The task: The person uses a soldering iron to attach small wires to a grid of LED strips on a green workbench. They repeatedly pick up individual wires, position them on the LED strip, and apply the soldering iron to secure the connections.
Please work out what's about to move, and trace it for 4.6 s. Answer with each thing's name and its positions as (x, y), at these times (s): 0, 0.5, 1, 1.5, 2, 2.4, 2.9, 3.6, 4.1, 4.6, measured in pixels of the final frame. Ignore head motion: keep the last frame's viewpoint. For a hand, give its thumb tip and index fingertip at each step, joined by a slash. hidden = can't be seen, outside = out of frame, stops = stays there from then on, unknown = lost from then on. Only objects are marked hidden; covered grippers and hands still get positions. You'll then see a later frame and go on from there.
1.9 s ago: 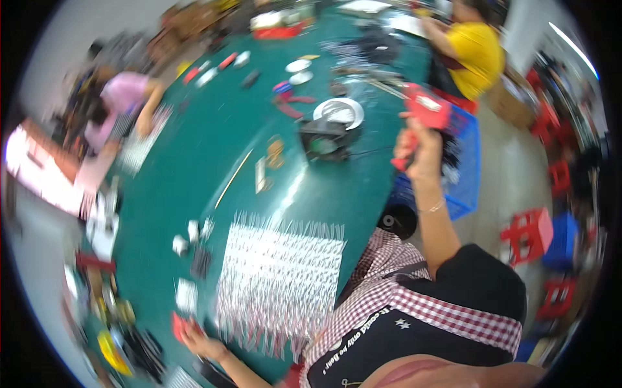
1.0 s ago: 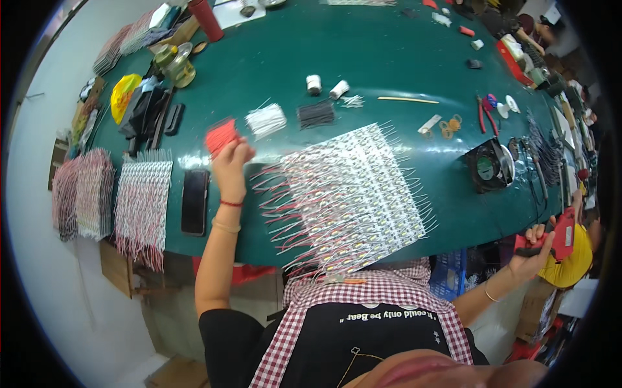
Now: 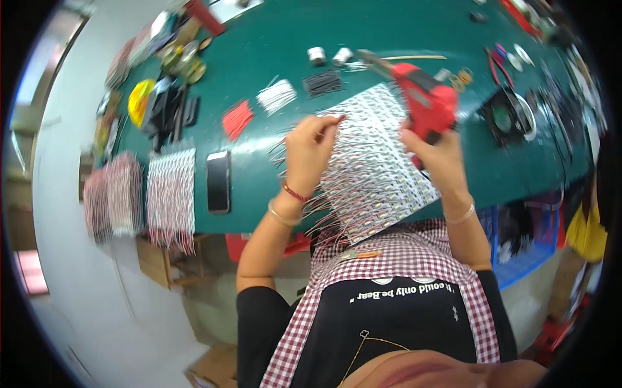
red soldering gun: (426, 99) (485, 117) (483, 112) (481, 118) (413, 101) (403, 116) (406, 115) (404, 117) (405, 128) (397, 132)
small bunch of red wires: (337, 120) (304, 121) (277, 122) (310, 131) (353, 144) (385, 154) (386, 149) (390, 148) (393, 157) (384, 158)
left hand: (333, 126)/(333, 122) (244, 126)/(244, 125) (278, 119)/(282, 118) (243, 129)/(244, 129) (354, 142)/(358, 142) (385, 157)/(387, 155) (385, 153)/(385, 149) (384, 153)/(384, 148) (388, 162)/(389, 158) (383, 162)/(385, 159)
right hand: (403, 132)/(407, 126) (455, 138)/(462, 118) (455, 136)/(460, 117) (453, 145)/(457, 122) (394, 136)/(399, 122) (394, 148)/(397, 120) (398, 147)/(403, 125) (400, 149)/(405, 127) (401, 156)/(407, 133) (398, 161)/(404, 134)

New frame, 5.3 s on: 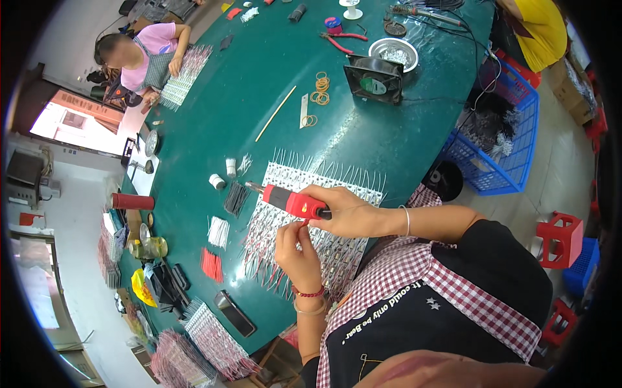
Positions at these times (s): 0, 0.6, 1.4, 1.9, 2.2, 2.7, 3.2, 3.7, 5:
red soldering gun: (293, 203) (305, 182) (336, 147) (300, 169) (299, 175) (298, 179) (298, 177) (300, 180) (317, 184)
small bunch of red wires: (303, 224) (308, 226) (276, 222) (264, 208) (266, 207) (266, 208) (267, 207) (267, 209) (276, 211)
left hand: (302, 226)/(301, 225) (308, 228)/(307, 227) (272, 226)/(272, 224) (260, 217)/(262, 208) (262, 215)/(263, 207) (263, 215)/(264, 207) (264, 214)/(265, 208) (264, 214)/(264, 208) (273, 218)/(274, 211)
right hand: (311, 222)/(300, 198) (310, 219)/(309, 201) (335, 178)/(330, 165) (304, 189)/(315, 191) (302, 197)/(313, 197) (300, 202)/(316, 201) (302, 200)/(312, 199) (303, 201)/(315, 200) (319, 206)/(328, 204)

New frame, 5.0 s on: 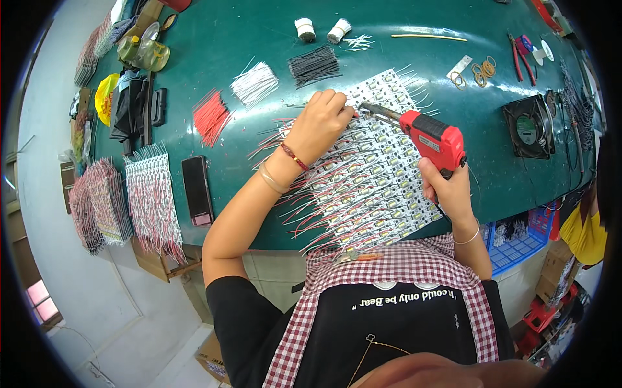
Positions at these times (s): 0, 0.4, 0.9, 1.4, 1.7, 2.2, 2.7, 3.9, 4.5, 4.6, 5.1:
red soldering gun: (434, 140) (433, 139) (449, 138) (455, 155) (443, 156) (446, 157) (443, 157) (456, 177) (444, 178) stops
small bunch of red wires: (355, 114) (354, 115) (355, 114) (362, 127) (360, 128) (361, 126) (361, 125) (367, 138) stops
left hand: (345, 119)/(353, 113) (346, 119)/(351, 113) (346, 119)/(351, 113) (352, 129)/(361, 125) (351, 130)/(358, 125) (351, 129)/(358, 125) (351, 130)/(357, 125) (355, 141)/(364, 134) stops
right hand: (419, 160)/(421, 164) (419, 160)/(421, 164) (434, 160)/(432, 164) (441, 175)/(434, 167) (428, 176)/(428, 178) (428, 179)/(429, 181) (426, 179)/(426, 179) (440, 194)/(435, 195) (429, 194)/(428, 205) stops

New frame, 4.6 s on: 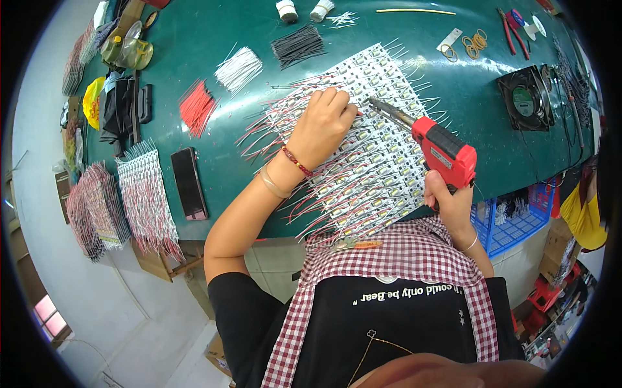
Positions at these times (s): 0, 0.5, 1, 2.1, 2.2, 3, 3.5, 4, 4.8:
red soldering gun: (445, 151) (444, 151) (458, 162) (442, 172) (442, 171) (458, 183) (447, 187) (446, 188) (461, 190)
small bunch of red wires: (358, 113) (358, 114) (359, 112) (365, 123) (365, 123) (369, 124) (371, 134) stops
left hand: (347, 119)/(353, 112) (347, 118)/(352, 112) (347, 118)/(356, 109) (351, 130)/(362, 122) (351, 130)/(362, 122) (352, 134)/(365, 125) (357, 142)/(369, 133) (360, 140)/(368, 134) (360, 136)/(363, 134)
right hand: (429, 169)/(429, 183) (428, 169)/(427, 178) (441, 179)/(438, 190) (424, 191)/(427, 184) (423, 191)/(426, 184) (439, 199)/(436, 183) (432, 200)/(429, 209) (424, 208)/(428, 197) (444, 206)/(439, 187)

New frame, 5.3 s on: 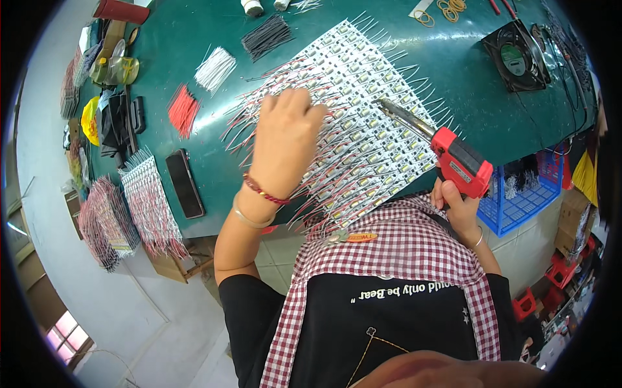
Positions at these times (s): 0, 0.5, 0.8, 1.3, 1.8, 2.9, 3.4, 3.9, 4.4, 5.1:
red soldering gun: (461, 163) (454, 169) (449, 173) (446, 177) (445, 178) (458, 186) (449, 187) (449, 187) (460, 188) (460, 194)
small bunch of red wires: (328, 113) (356, 122) (355, 122) hidden hidden hidden hidden hidden hidden hidden
left hand: (308, 117)/(320, 113) (338, 130)/(352, 121) (338, 132)/(351, 123) (342, 133)/(354, 123) (344, 133)/(353, 123) (347, 142)/(358, 134) (352, 143)/(361, 132) (353, 140)/(362, 133) (355, 138)/(360, 133) (355, 155)/(366, 144)
right hand: (445, 180)/(440, 186) (437, 185)/(434, 190) (430, 191)/(429, 196) (427, 195)/(426, 193) (424, 197)/(426, 191) (437, 206)/(435, 198) (429, 207)/(431, 200) (433, 202)/(432, 201) (437, 206)/(433, 199) (438, 212)/(437, 206)

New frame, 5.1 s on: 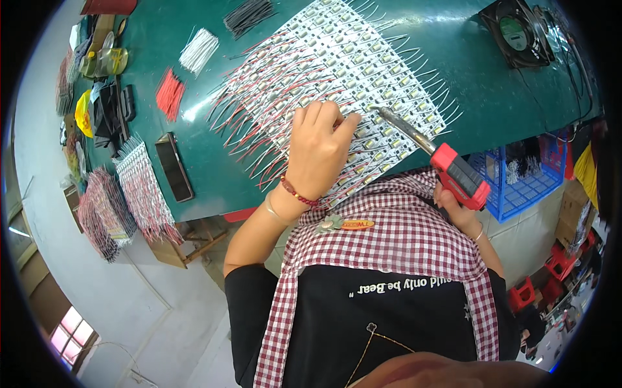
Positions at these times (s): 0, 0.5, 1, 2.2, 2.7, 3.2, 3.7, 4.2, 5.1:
red soldering gun: (460, 175) (449, 177) (448, 178) (463, 187) (456, 188) (456, 190) (465, 188) (470, 191) (461, 203)
left hand: (343, 130)/(355, 119) (348, 127)/(359, 119) (349, 127)/(359, 119) (353, 133)/(361, 127) (356, 142)/(363, 128) (356, 141)/(367, 125) (357, 142)/(369, 126) (348, 141)/(363, 128) (367, 147)/(377, 138)
right hand: (435, 193)/(434, 187) (430, 192)/(432, 189) (429, 195)/(432, 189) (439, 204)/(438, 196) (434, 205)/(435, 197) (434, 206)/(435, 196) (439, 204)/(440, 195) (442, 207)/(441, 198) (440, 215)/(441, 205)

